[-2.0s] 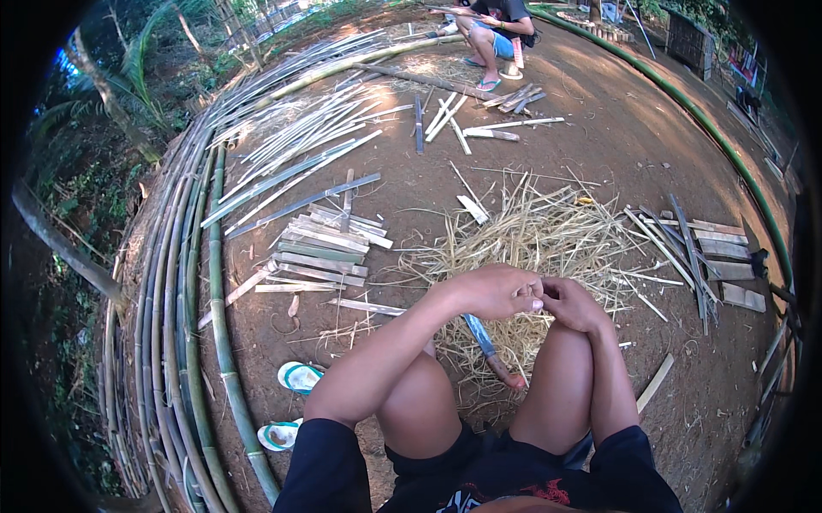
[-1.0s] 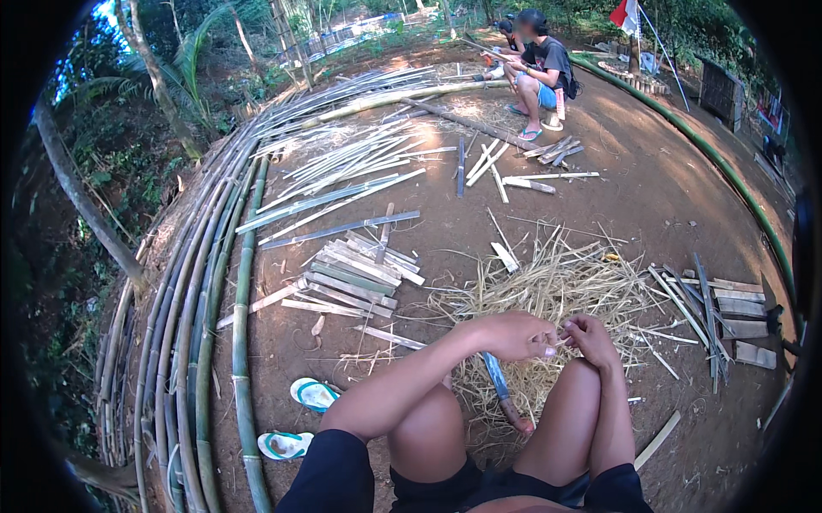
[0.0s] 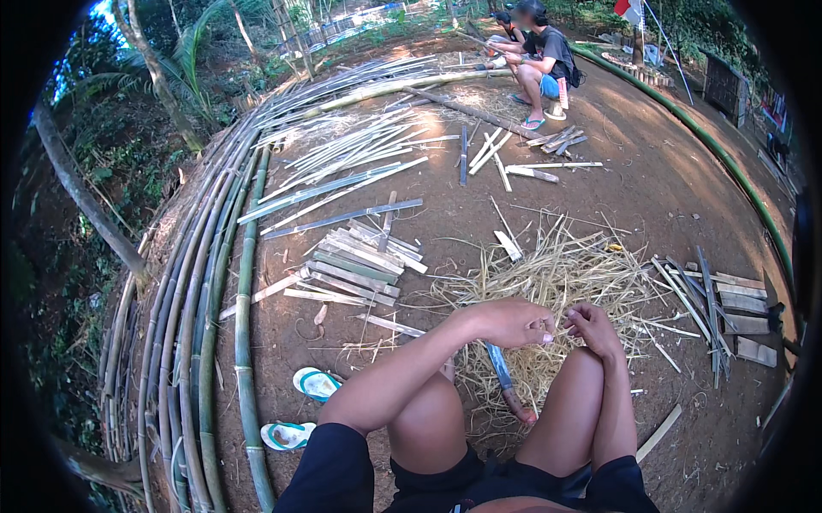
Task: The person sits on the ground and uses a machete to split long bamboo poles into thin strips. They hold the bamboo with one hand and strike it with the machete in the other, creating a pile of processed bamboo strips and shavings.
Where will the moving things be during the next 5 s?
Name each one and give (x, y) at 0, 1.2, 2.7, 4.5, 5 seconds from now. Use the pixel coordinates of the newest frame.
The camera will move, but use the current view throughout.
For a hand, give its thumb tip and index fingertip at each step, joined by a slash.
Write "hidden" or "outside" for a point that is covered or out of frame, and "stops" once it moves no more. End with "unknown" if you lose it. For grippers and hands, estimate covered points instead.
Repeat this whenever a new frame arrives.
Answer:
machete with reddish handle: (503, 380) (503, 380) (503, 380) (652, 333) (624, 299)
left hand: (550, 342)/(548, 329) (541, 339)/(540, 329) (533, 341)/(530, 331) (274, 456)/(276, 465) (256, 258)/(267, 270)
right hand: (570, 313)/(569, 317) (569, 312)/(567, 317) (570, 312)/(568, 317) (650, 351)/(656, 363) (629, 361)/(640, 377)

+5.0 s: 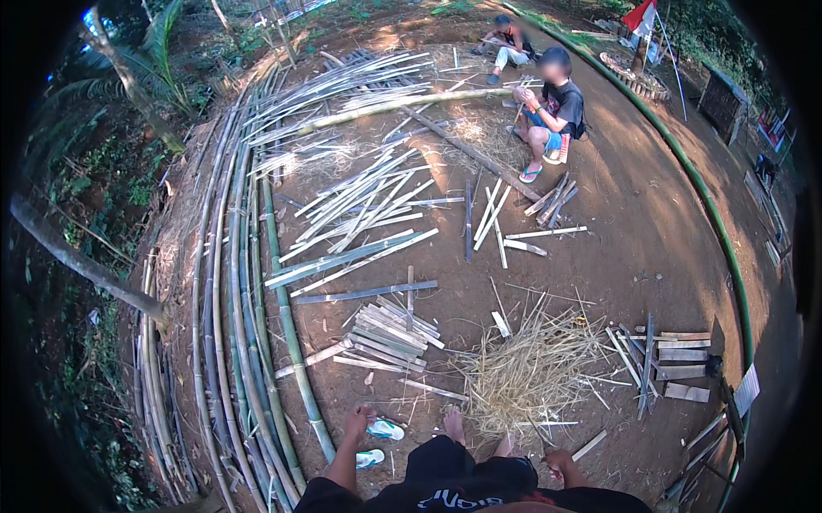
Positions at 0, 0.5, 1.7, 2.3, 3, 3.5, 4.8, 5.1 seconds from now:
machete with reddish handle: (545, 440) (555, 442) (568, 471) (542, 512) (564, 445) (527, 461) (571, 468) (569, 450)
left hand: (366, 405)/(372, 408) (415, 473)/(414, 475) (459, 456)/(450, 453) (519, 499)/(498, 499) (479, 491)/(470, 496) (390, 468)/(385, 471) (410, 472)/(406, 477) (406, 447)/(402, 455)
right hand: (541, 458)/(544, 463) (549, 452)/(553, 458) (556, 490)/(553, 496) outside (561, 456)/(565, 466) (531, 469)/(534, 479) (570, 471)/(568, 482) (566, 461)/(565, 472)

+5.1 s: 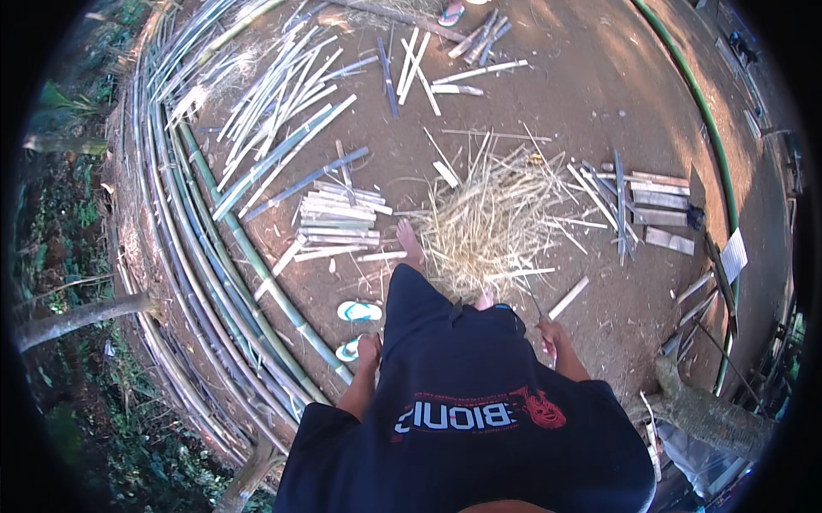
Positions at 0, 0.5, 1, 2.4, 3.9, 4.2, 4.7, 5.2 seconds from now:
machete with reddish handle: (537, 308) (480, 195) (478, 189) (447, 132) (501, 204) (523, 306) (509, 335) (471, 333)
wide pale bamboo slat: (415, 68) (415, 68) (415, 68) (412, 57) (344, 179) (323, 180) (324, 329) (351, 272)
narrow pale bamboo slat: (407, 62) (407, 62) (407, 62) (402, 60) (361, 192) (360, 142) (356, 156) (356, 156)
left hand: (370, 334)/(371, 343) (306, 229)/(312, 231) (328, 258)/(328, 261) (399, 86)/(390, 73) (335, 243)/(330, 230) (303, 254)/(293, 227) (321, 379)/(317, 377) (319, 332)/(320, 332)
right hand: (537, 321)/(538, 334) (483, 211)/(487, 228) (480, 186)/(485, 197) (433, 136)/(431, 140) (504, 215)/(514, 234) (523, 319)/(524, 334) (503, 356)/(503, 365) (465, 346)/(464, 352)

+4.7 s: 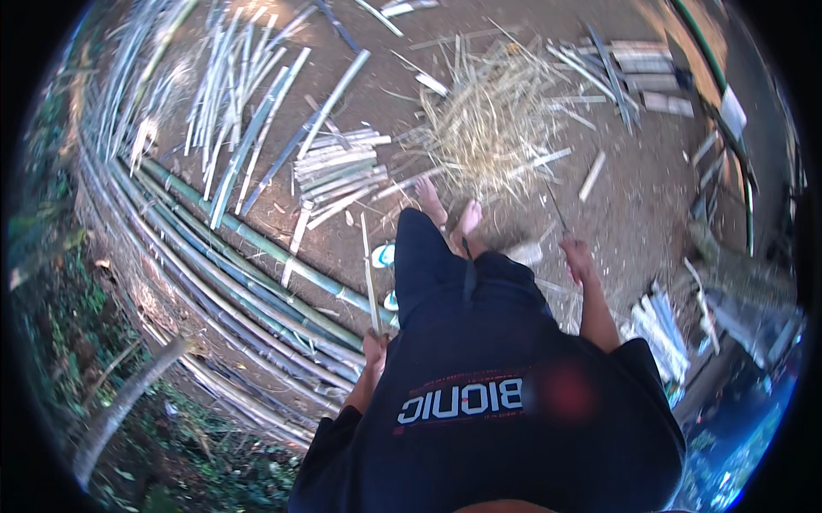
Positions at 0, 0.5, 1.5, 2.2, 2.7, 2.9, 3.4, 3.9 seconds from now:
machete with reddish handle: (561, 221) (524, 228) (512, 157) (473, 172) (533, 277) (544, 300) (505, 304) (551, 274)
wide pale bamboo slat: (370, 276) (367, 223) (524, 204) (473, 232) (461, 209) (438, 198) (444, 210) (426, 163)
left hand: (384, 331)/(378, 330) (367, 277)/(367, 278) (367, 250)/(346, 236) (420, 232)/(424, 235) (367, 182)/(370, 169) (383, 160)/(388, 148) (390, 163)/(391, 157) (367, 145)/(365, 137)
right hand: (563, 244)/(565, 254) (522, 244)/(522, 251) (518, 178)/(508, 194) (489, 179)/(476, 197) (507, 276)/(509, 275) (524, 310)/(525, 306) (497, 315)/(489, 323) (538, 284)/(533, 291)

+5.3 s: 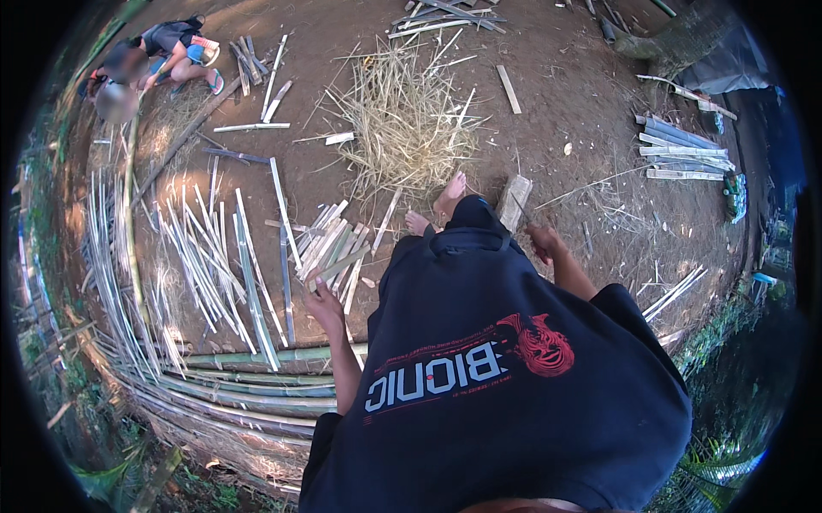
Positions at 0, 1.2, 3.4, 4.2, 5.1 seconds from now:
machete with reddish handle: (525, 214) (522, 125) (454, 163) (457, 154) (434, 132)
wide pale bamboo slat: (337, 267) (390, 196) (378, 167) (418, 168) (436, 160)
left hand: (316, 276)/(315, 271) (371, 237)/(367, 239) (352, 173)/(345, 170) (403, 164)/(395, 159) (428, 155)/(418, 149)
right hand: (526, 225)/(533, 243) (531, 135)/(545, 144) (469, 170)/(472, 168) (463, 159)/(467, 163) (465, 155)/(465, 151)

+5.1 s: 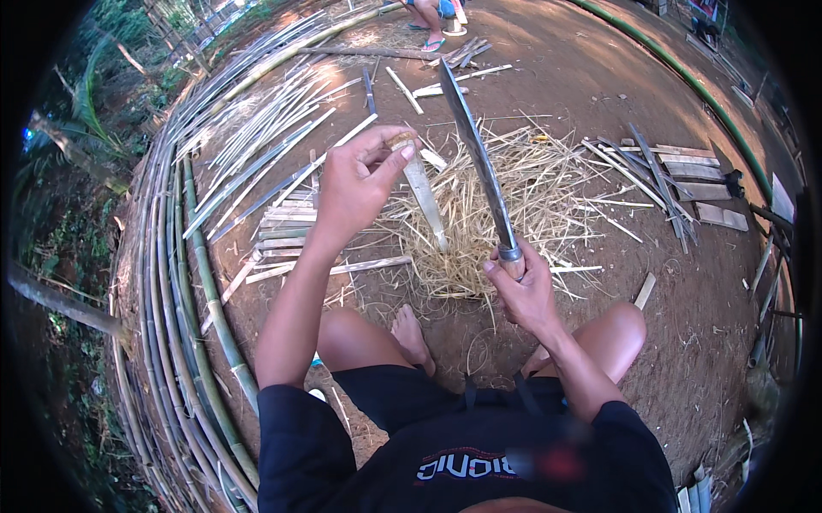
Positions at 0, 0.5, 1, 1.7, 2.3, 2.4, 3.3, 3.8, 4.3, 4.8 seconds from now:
machete with reddish handle: (482, 167) (449, 136) (456, 147) (460, 154) (471, 161) (460, 180) (420, 200) (399, 235) (448, 263) (461, 216)
wide pale bamboo slat: (423, 192) (443, 209) (454, 220) (459, 223) (465, 222) (465, 222) (424, 200) (397, 210) (397, 209) (399, 181)
left hand: (409, 151)/(412, 134) (440, 187)/(442, 164) (454, 201)/(452, 176) (461, 206)/(458, 182) (381, 8)/outside outside (391, 198)/(375, 172) (320, 201)/(312, 196) (306, 195)/(299, 188) (353, 130)/(360, 114)
right hand: (487, 261)/(496, 261) (493, 249)/(482, 255) (502, 252)/(492, 271) (507, 259)/(493, 272) (517, 262)/(511, 279) (500, 271)/(494, 286) (453, 256)/(461, 266) (432, 280)/(440, 289) (458, 285)/(463, 301) (478, 249)/(476, 269)

